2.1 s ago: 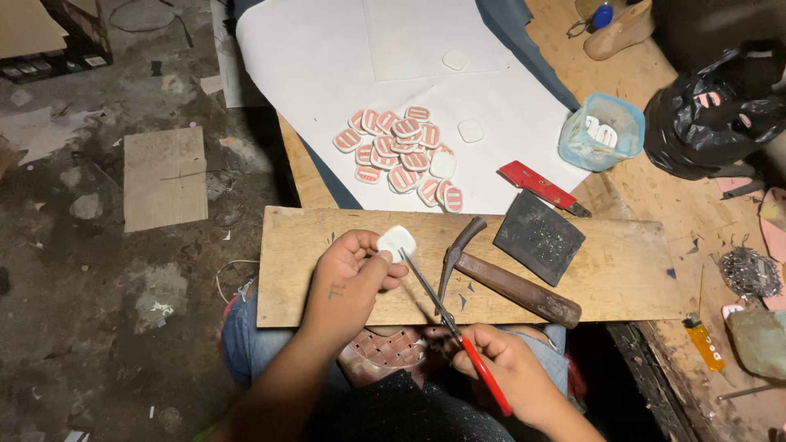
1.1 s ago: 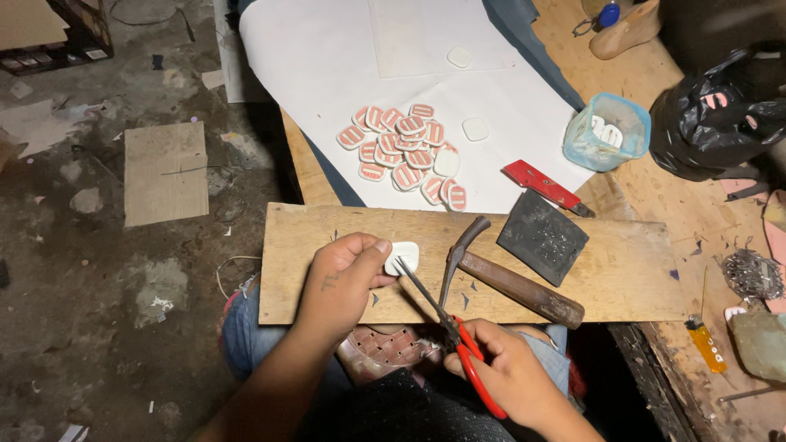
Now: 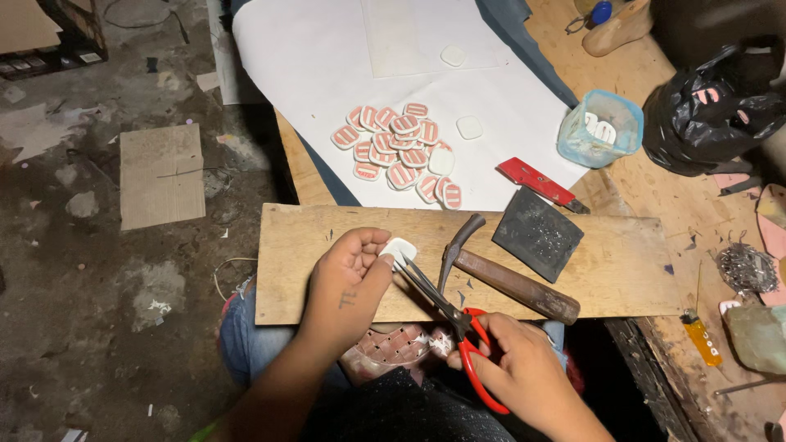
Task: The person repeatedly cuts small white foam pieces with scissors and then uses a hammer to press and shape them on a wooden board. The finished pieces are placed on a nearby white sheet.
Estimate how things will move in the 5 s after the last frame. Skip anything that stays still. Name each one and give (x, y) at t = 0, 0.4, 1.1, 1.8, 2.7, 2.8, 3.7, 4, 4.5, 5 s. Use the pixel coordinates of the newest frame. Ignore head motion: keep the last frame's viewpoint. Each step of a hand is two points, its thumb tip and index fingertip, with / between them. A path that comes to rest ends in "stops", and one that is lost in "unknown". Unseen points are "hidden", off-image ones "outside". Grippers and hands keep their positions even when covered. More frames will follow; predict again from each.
red-handled scissors: (458, 323) (456, 323) (455, 324) (550, 225) stops
wooden-handled hammer: (501, 277) (501, 277) (501, 277) (501, 277) (496, 330) (482, 328) (491, 338) (506, 334) (498, 323) (475, 353)
white and pink foam piece: (398, 253) (398, 258) (397, 261) (392, 258) (417, 263) (418, 264) (431, 305) (415, 275) (440, 313) (429, 283)
left hand: (390, 258)/(393, 239) (390, 258)/(390, 248) (387, 261)/(388, 255) (384, 263)/(386, 247) (402, 270)/(406, 258) (409, 275)/(410, 262) (412, 305)/(415, 298) (402, 286)/(407, 269) (426, 309)/(436, 298) (417, 298)/(419, 288)
right hand: (469, 354)/(472, 331) (461, 355)/(467, 332) (462, 353)/(463, 338) (556, 257)/(580, 235) (477, 341)/(473, 302) (460, 332)/(453, 294) (440, 341)/(458, 318) (456, 318)/(477, 310) (453, 316)/(458, 300) (428, 349)/(442, 331)

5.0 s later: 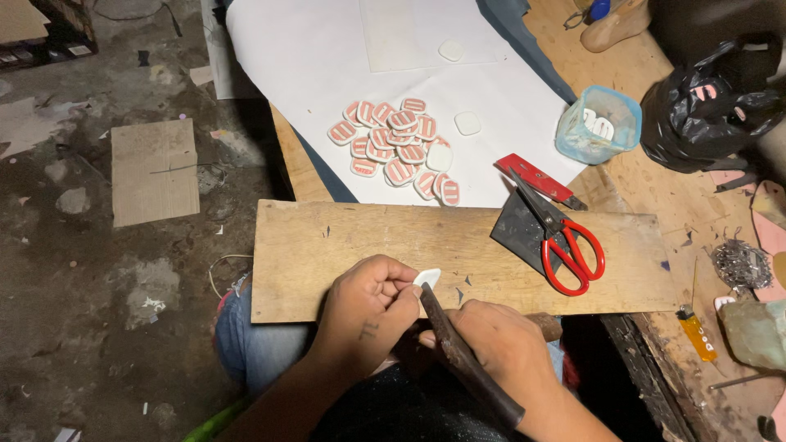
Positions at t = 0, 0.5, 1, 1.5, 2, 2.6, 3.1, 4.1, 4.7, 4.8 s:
wooden-handled hammer: (473, 350) (489, 357) (483, 283) (472, 254) (466, 268) (476, 275) (459, 282) (534, 307) (474, 333) (483, 326)
white and pink foam piece: (426, 280) (437, 310) (417, 269) (414, 267) (413, 266) (414, 269) (412, 265) (410, 255) (424, 271) (429, 280)
left hand: (415, 295)/(417, 285) (418, 312)/(423, 311) (415, 292)/(418, 284) (407, 288)/(409, 274) (404, 286)/(402, 286) (396, 286)/(402, 273) (406, 289)/(405, 274) (396, 259)/(404, 245) (409, 276)/(417, 263) (412, 281)/(425, 272)
right hand: (426, 346)/(440, 328) (432, 347)/(455, 342) (472, 305)/(488, 271) (459, 278)/(468, 247) (447, 289)/(452, 269) (453, 290)/(456, 259) (436, 290)/(439, 258) (491, 324)/(503, 282) (451, 333)/(448, 286) (457, 331)/(453, 285)

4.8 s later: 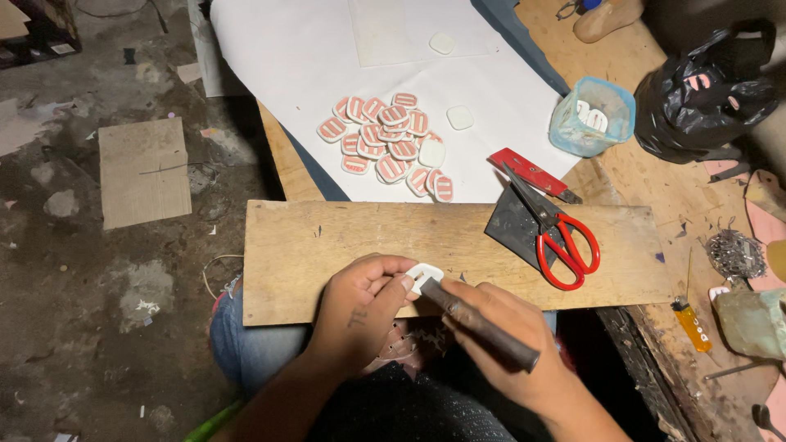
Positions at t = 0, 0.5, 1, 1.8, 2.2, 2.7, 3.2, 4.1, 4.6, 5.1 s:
wooden-handled hammer: (479, 323) (469, 337) (469, 338) (480, 281) (456, 272) (454, 280) (497, 278) (474, 323) (467, 341) (471, 318)
white and pink foam piece: (424, 277) (422, 271) (429, 280) (417, 268) (410, 265) (414, 262) (418, 263) (403, 297) (407, 288) (413, 289)
left hand: (407, 279)/(420, 269) (407, 280)/(412, 268) (409, 289)/(420, 285) (408, 306)/(416, 279) (407, 308)/(418, 283) (411, 308)/(415, 290) (420, 282)/(415, 261) (401, 303)/(413, 291) (397, 294)/(399, 274) (395, 296)/(404, 286)
right hand: (453, 329)/(448, 282) (448, 341)/(444, 292) (447, 340)/(440, 290) (464, 299)/(463, 271) (439, 285)/(433, 260) (436, 294)/(425, 264) (514, 304)/(515, 268) (447, 332)/(445, 301) (444, 348)/(435, 305) (442, 328)/(444, 297)

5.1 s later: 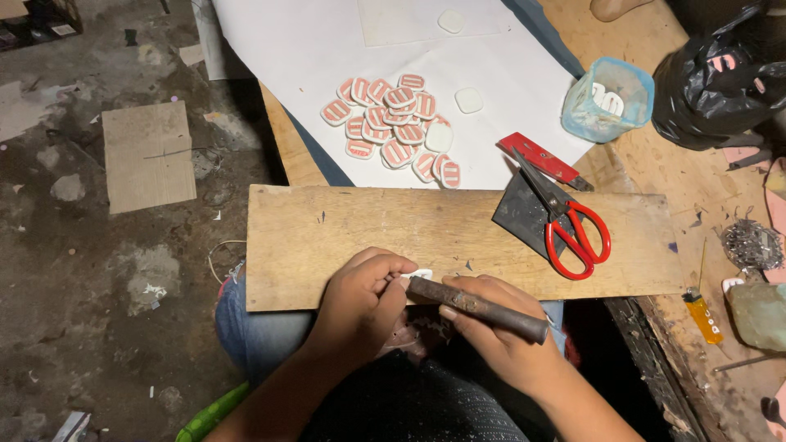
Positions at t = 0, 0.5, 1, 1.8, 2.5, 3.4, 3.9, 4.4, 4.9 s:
wooden-handled hammer: (476, 307) (465, 341) (485, 248) (457, 279) (503, 268) stops
white and pink foam piece: (418, 276) (413, 269) (413, 258) (413, 257) (416, 257) (524, 178) (604, 93) stops
white and pink foam piece: (450, 173) (450, 173) (450, 173) (450, 173) (450, 173) (450, 173) (450, 173) (466, 174) (416, 252)
left hand: (400, 283)/(409, 273) (402, 272)/(408, 257) (392, 287)/(402, 268) (405, 277)/(403, 272) (416, 278)/(408, 262) (402, 230)/(395, 220) (407, 225)/(394, 225) (405, 223)/(394, 220) (410, 249)/(412, 214)
right hand: (447, 316)/(449, 285) (442, 344)/(436, 317) (473, 276)/(483, 244) (443, 294)/(439, 260) (468, 268)/(466, 230) (535, 180)/(532, 169) (457, 182)/(467, 157) (460, 178)/(476, 178) (467, 251)/(475, 229)

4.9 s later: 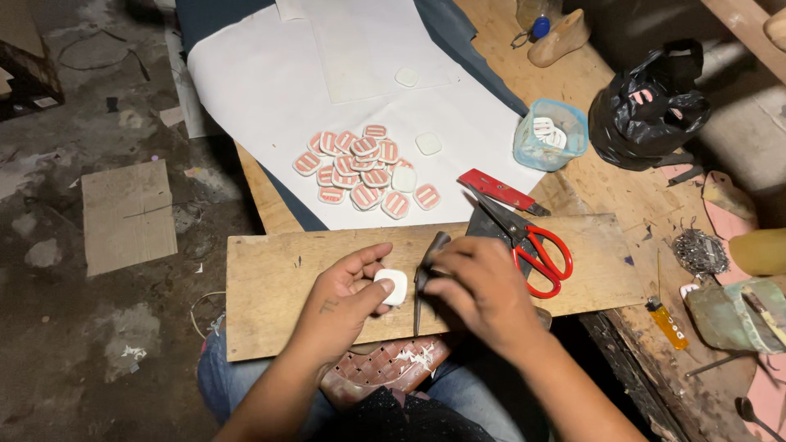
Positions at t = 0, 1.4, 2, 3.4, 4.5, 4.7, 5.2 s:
red-handled scissors: (519, 232) (445, 343) (438, 341) (431, 339) (427, 339) stops
white and pink foam piece: (391, 286) (372, 271) (374, 277) (361, 268) (362, 278) (361, 278) (363, 270)
left hand: (388, 284)/(388, 250) (362, 270)/(368, 257) (361, 276)/(369, 266) (361, 281)/(368, 265) (357, 284)/(364, 273) stops
right hand: (441, 282)/(447, 260) (455, 360)/(433, 360) (451, 370)/(442, 361) (447, 370)/(445, 341) (447, 369)/(435, 352) (446, 370)/(439, 351) (437, 373)/(431, 345)

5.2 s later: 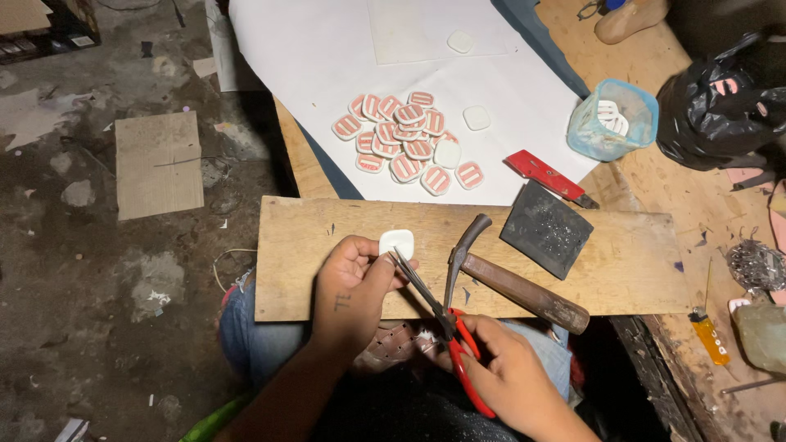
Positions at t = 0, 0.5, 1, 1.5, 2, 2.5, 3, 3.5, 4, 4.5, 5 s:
red-handled scissors: (448, 324) (449, 325) (449, 331) (461, 329) (453, 333) (451, 331) (460, 336) (459, 335) (454, 329) (454, 328) (449, 325)
left hand: (390, 256)/(391, 254) (393, 257)/(397, 256) (381, 259)/(385, 247) (386, 247)/(390, 238) (381, 248)/(390, 254) (384, 249)/(391, 254) (385, 249)/(392, 240) (383, 248)/(392, 239) (385, 250)/(393, 241) (383, 253)/(390, 242) (386, 261)/(394, 253)
right hand: (456, 356)/(451, 327) (465, 354)/(453, 339) (451, 366)/(447, 346) (466, 345)/(444, 346) (454, 348)/(437, 345) (452, 353)/(440, 349) (467, 351)/(440, 356) (466, 349)/(448, 357) (461, 356)/(456, 355) (457, 357)/(449, 348) (461, 362)/(464, 336)

